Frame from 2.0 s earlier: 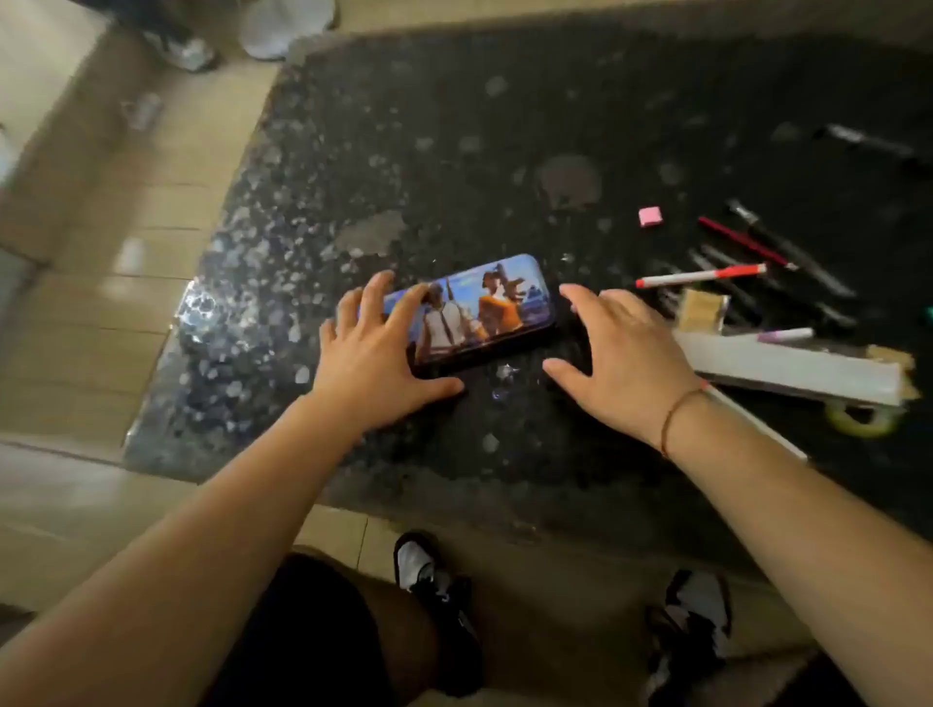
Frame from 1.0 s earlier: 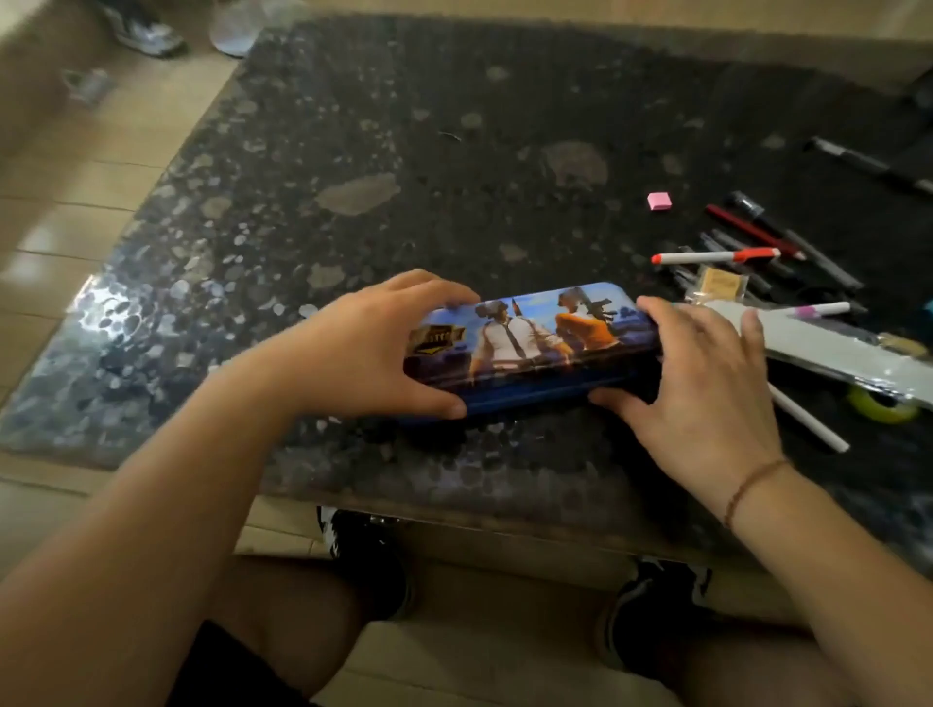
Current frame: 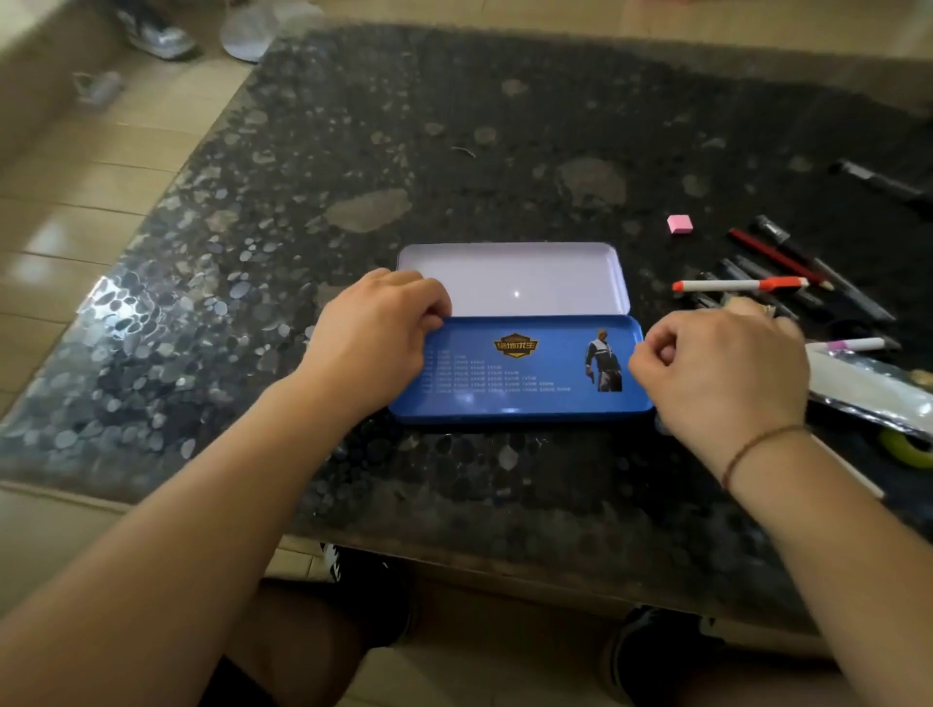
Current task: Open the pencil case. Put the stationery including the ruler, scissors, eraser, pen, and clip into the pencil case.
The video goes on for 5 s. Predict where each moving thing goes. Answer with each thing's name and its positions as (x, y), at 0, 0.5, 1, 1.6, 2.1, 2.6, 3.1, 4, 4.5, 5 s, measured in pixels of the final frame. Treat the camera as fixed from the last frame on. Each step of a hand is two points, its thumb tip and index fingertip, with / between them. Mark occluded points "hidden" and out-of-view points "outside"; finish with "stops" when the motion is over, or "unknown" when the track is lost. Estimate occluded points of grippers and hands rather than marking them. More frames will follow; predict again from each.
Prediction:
blue tin pencil case: (513, 321) (528, 290) stops
blue inner tray: (518, 367) (516, 332) (513, 321) (533, 453) (548, 427) stops
black-handled scissors: hidden hidden hidden (845, 329) (851, 323) (858, 341) (630, 226) (377, 281) (348, 298) (294, 311)
green ruler in plastic sleeve: (860, 386) (860, 386) (860, 386) (860, 386) (860, 386) (860, 386) (860, 386) (860, 386) (851, 400) (671, 303)
left hand: (428, 312)/(440, 312) (417, 279)/(433, 283) (404, 272)/(424, 262) (462, 407)/(469, 381) (507, 374)/(519, 368) (529, 375)/(524, 366) (642, 236)/(647, 254) (356, 281)/(380, 283) (345, 297)/(349, 278) (478, 185)/(504, 205)
right hand: (650, 337)/(652, 360) (638, 296)/(636, 306) (636, 284)/(623, 255) (643, 403)/(637, 392) (832, 326)/(819, 301) (910, 334)/(898, 324) (672, 249)/(700, 236) (853, 322)/(848, 306) (787, 387)/(808, 369) (861, 139)/(702, 282)

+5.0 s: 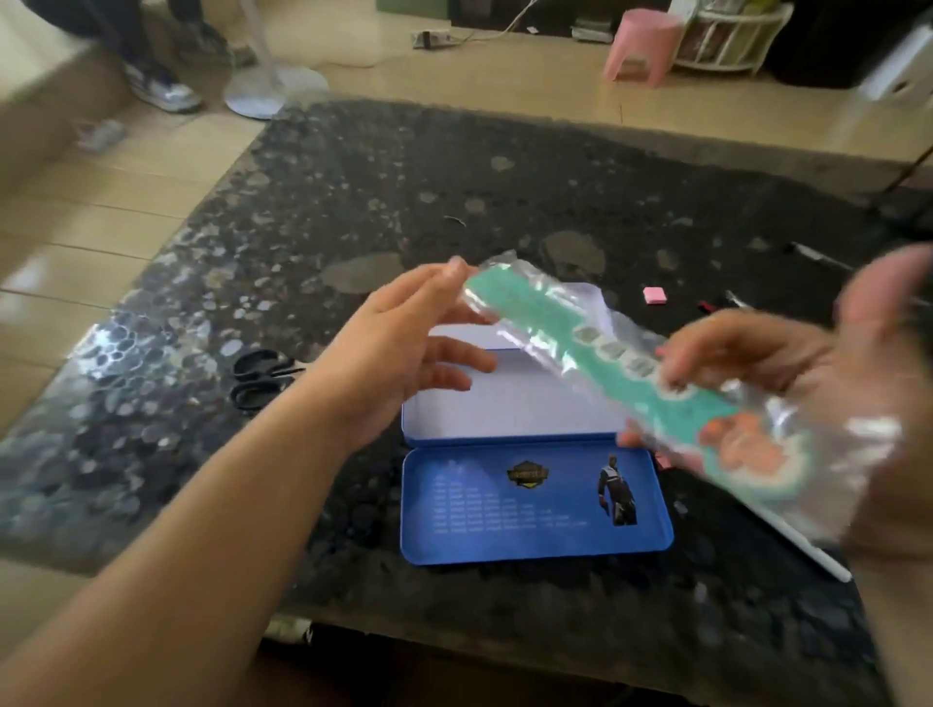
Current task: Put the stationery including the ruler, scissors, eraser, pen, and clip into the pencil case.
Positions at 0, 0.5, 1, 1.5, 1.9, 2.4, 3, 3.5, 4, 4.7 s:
black-handled scissors: (284, 378) (284, 378) (284, 378) (284, 378) (304, 370) (409, 357) (487, 393) (552, 401) stops
green ruler in plastic sleeve: (649, 386) (524, 373) (517, 381) stops
left hand: (472, 272)/(494, 286) (439, 372)/(435, 342) (437, 369)/(436, 337) (433, 350)/(425, 337) (318, 402)/(315, 363) (403, 369)/(405, 361) (484, 385)/(478, 375) (560, 440)/(552, 350) (570, 476)/(586, 388) (553, 464)/(559, 360)
right hand: (804, 263)/(676, 377) (613, 372)/(619, 338) (591, 367)/(607, 337) (577, 385)/(605, 342) (606, 349)/(628, 310) (602, 315)/(594, 313) (548, 371)/(546, 367) (665, 385)/(660, 372) (849, 476)/(839, 457) (844, 500)/(829, 460)

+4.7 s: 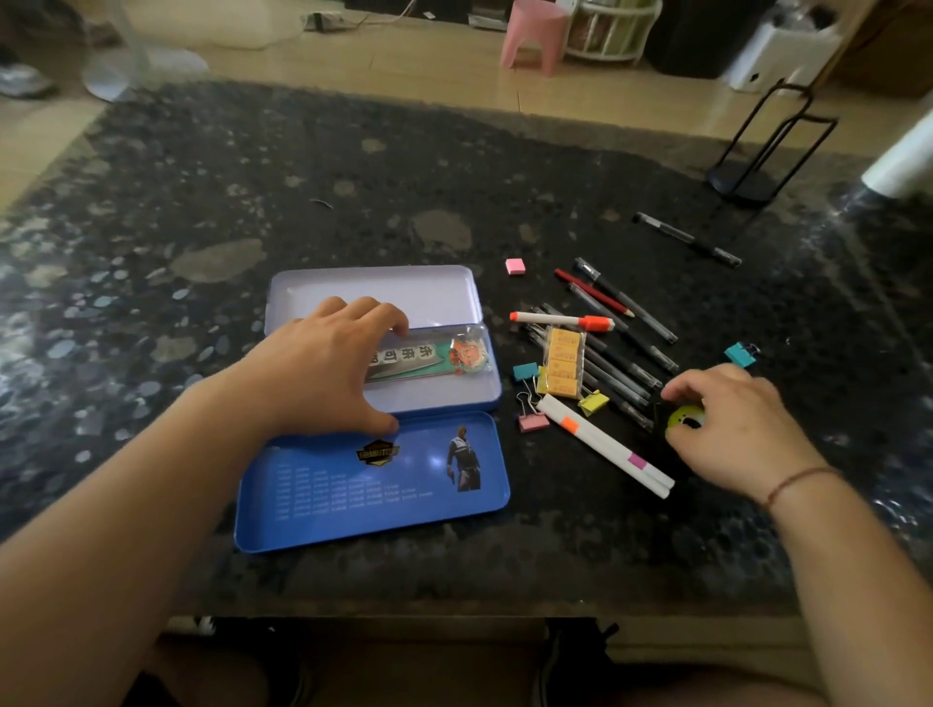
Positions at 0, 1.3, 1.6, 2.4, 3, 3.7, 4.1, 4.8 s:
black-handled scissors: (394, 370) (394, 370) (331, 382) (337, 383) (346, 382) (333, 383) stops
yellow eraser pack: (561, 361) (562, 338) (415, 375) (371, 403) (390, 393) stops
white pen with orange band: (601, 448) (601, 448) (601, 448) (601, 448) (591, 446) (597, 448) (354, 354) (383, 356)
white pen with purple band: (612, 443) (612, 443) (612, 443) (612, 443) (612, 443) (604, 441) (358, 349) (384, 308)
left hand: (407, 428)/(412, 329) (308, 387)/(329, 341) (310, 400)/(341, 373) (312, 397)/(354, 375) (338, 379)/(364, 368) (313, 354)/(357, 320) (299, 336)/(320, 340) (333, 361)/(348, 356)
right hand: (664, 428)/(653, 396) (582, 332)/(580, 332) (434, 360)/(426, 362) (358, 436)/(368, 399) (564, 443)/(575, 424) (573, 432)/(573, 424) (405, 367)/(377, 359) (400, 320)/(377, 291)

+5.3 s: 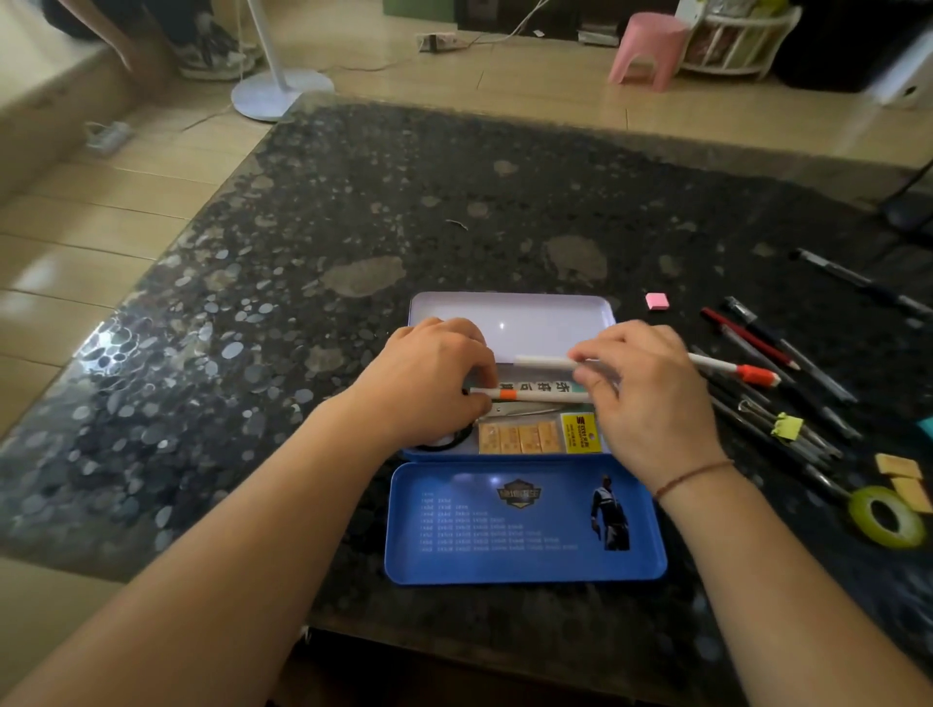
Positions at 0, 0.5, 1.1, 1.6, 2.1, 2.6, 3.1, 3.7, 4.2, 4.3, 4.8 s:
white pen with orange band: (534, 395) (536, 394) (556, 399) (558, 396) (572, 399) (567, 393) (575, 391) (522, 388) (478, 388) (485, 390) (543, 392)
white pen with purple band: (561, 363) (545, 382) (563, 390) (561, 387) (569, 387) (568, 383) (571, 382) (520, 379) (480, 376) (486, 376) (549, 383)
white marker with red cap: (723, 367) (723, 367) (711, 362) (734, 342) (727, 335) (720, 335) (697, 333) (508, 372) (487, 386) (496, 385) (599, 340)
left hand: (493, 394)/(495, 383) (505, 380)/(511, 370) (520, 387)/(516, 381) (533, 379)/(527, 373) (580, 390)/(558, 375) (555, 384)/(543, 380) (581, 379)/(568, 372) (421, 338)/(430, 333) (457, 383)/(449, 363) (463, 386)/(455, 352) (510, 381)/(516, 369)
right hand: (580, 368)/(573, 352) (566, 384)/(566, 380) (742, 371)/(728, 344) (772, 364)/(760, 345) (755, 357)/(749, 329) (745, 353)/(739, 326) (721, 348)/(712, 319) (545, 381)/(529, 361) (503, 386)/(501, 375) (521, 388)/(515, 376) (635, 352)/(629, 328)

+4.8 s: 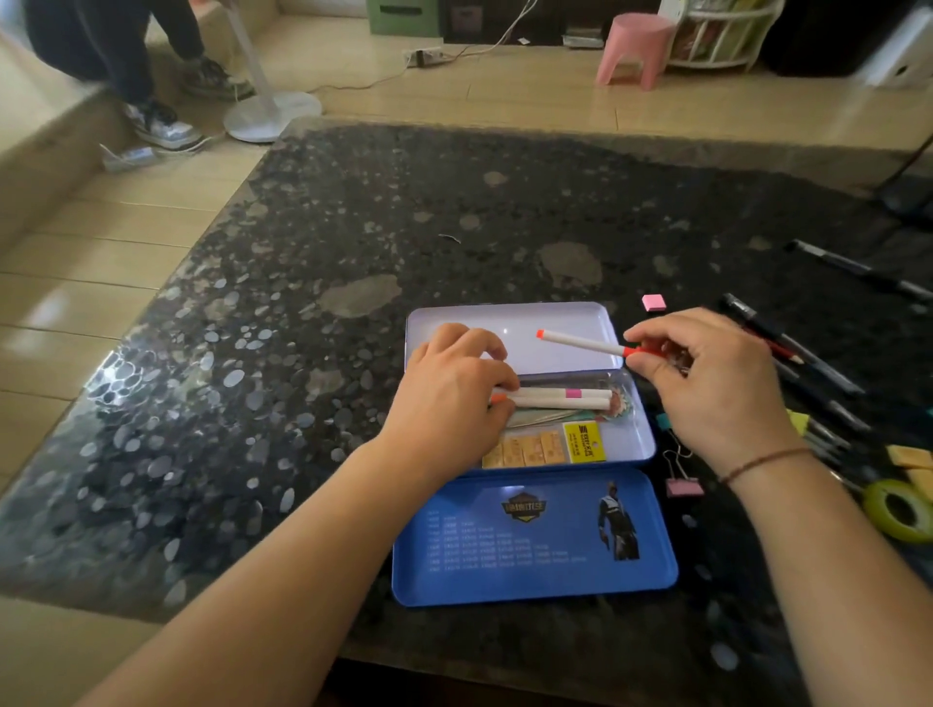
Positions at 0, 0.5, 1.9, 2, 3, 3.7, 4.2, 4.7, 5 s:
white pen with orange band: (544, 402) (554, 408) (530, 406) (533, 407) (576, 411) stops
white pen with purple band: (550, 392) (559, 399) (537, 396) (539, 396) (568, 400) stops
white marker with red cap: (598, 346) (576, 372) (523, 387) stops
pink binder clip: (684, 484) (684, 484) (684, 484) (684, 484) (684, 484) (675, 498) (685, 429) (629, 401) (617, 401)
left hand: (510, 393)/(515, 381) (527, 403)/(513, 397) (480, 389)/(486, 383) (493, 402)/(493, 387) (542, 444)/(564, 442) (558, 482)/(583, 371) (576, 483)/(584, 370) (566, 474)/(570, 441) (561, 462)/(566, 449)
right hand: (633, 356)/(626, 333) (610, 373)/(602, 362) (558, 397)/(557, 391) (578, 398)/(583, 389) (896, 384)/(874, 369) (664, 500)/(644, 460) (660, 441)/(686, 428) (631, 391)/(629, 377) (620, 400)/(623, 386)

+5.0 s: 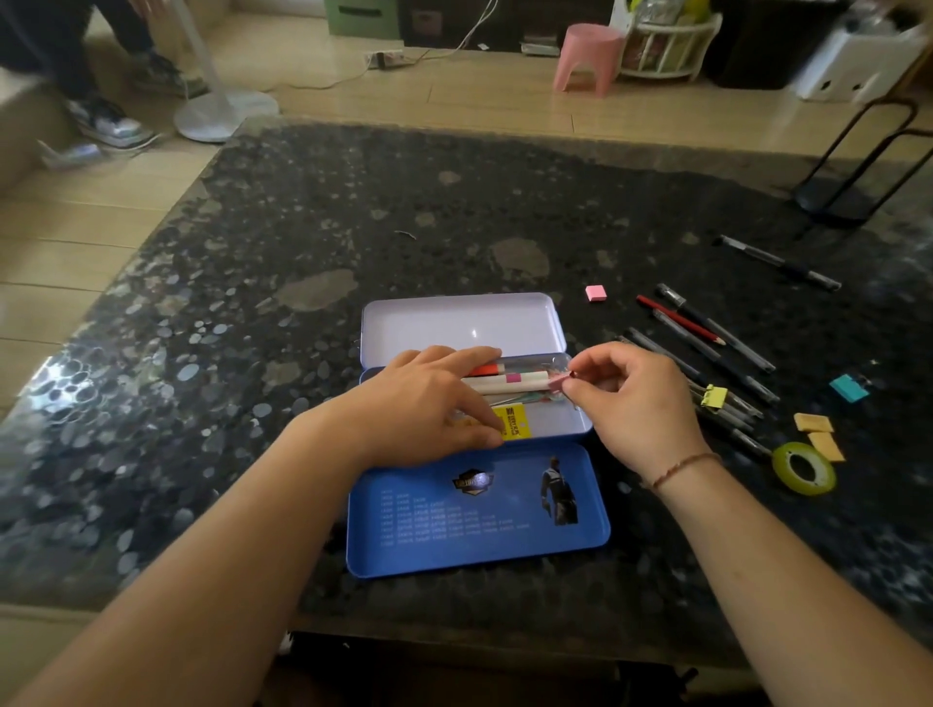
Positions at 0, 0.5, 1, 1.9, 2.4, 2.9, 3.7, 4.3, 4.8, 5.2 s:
teal binder clip: (611, 400) (611, 400) (611, 400) (583, 404) (539, 397) (531, 398) (556, 408) (576, 416) (572, 426) (572, 426)
yellow binder clip: (714, 396) (714, 396) (714, 396) (714, 396) (714, 396) (714, 396) (714, 396) (714, 396) (724, 393) (732, 389)
left hand: (506, 436)/(513, 426) (535, 431)/(542, 410) (566, 426)/(575, 387) (546, 403)/(560, 377) (551, 408)/(557, 389) (550, 406)/(551, 394) (535, 401)/(556, 386) (551, 398)/(554, 389) (562, 401)/(564, 403) (547, 392)/(554, 399)
right hand: (561, 379)/(564, 367) (552, 396)/(559, 383) (623, 389)/(610, 361) (586, 409)/(584, 393) (575, 400)/(566, 383) (561, 387)/(563, 375) (565, 388)/(559, 378) (581, 418)/(565, 395) (689, 371)/(667, 352) (708, 390)/(712, 378)

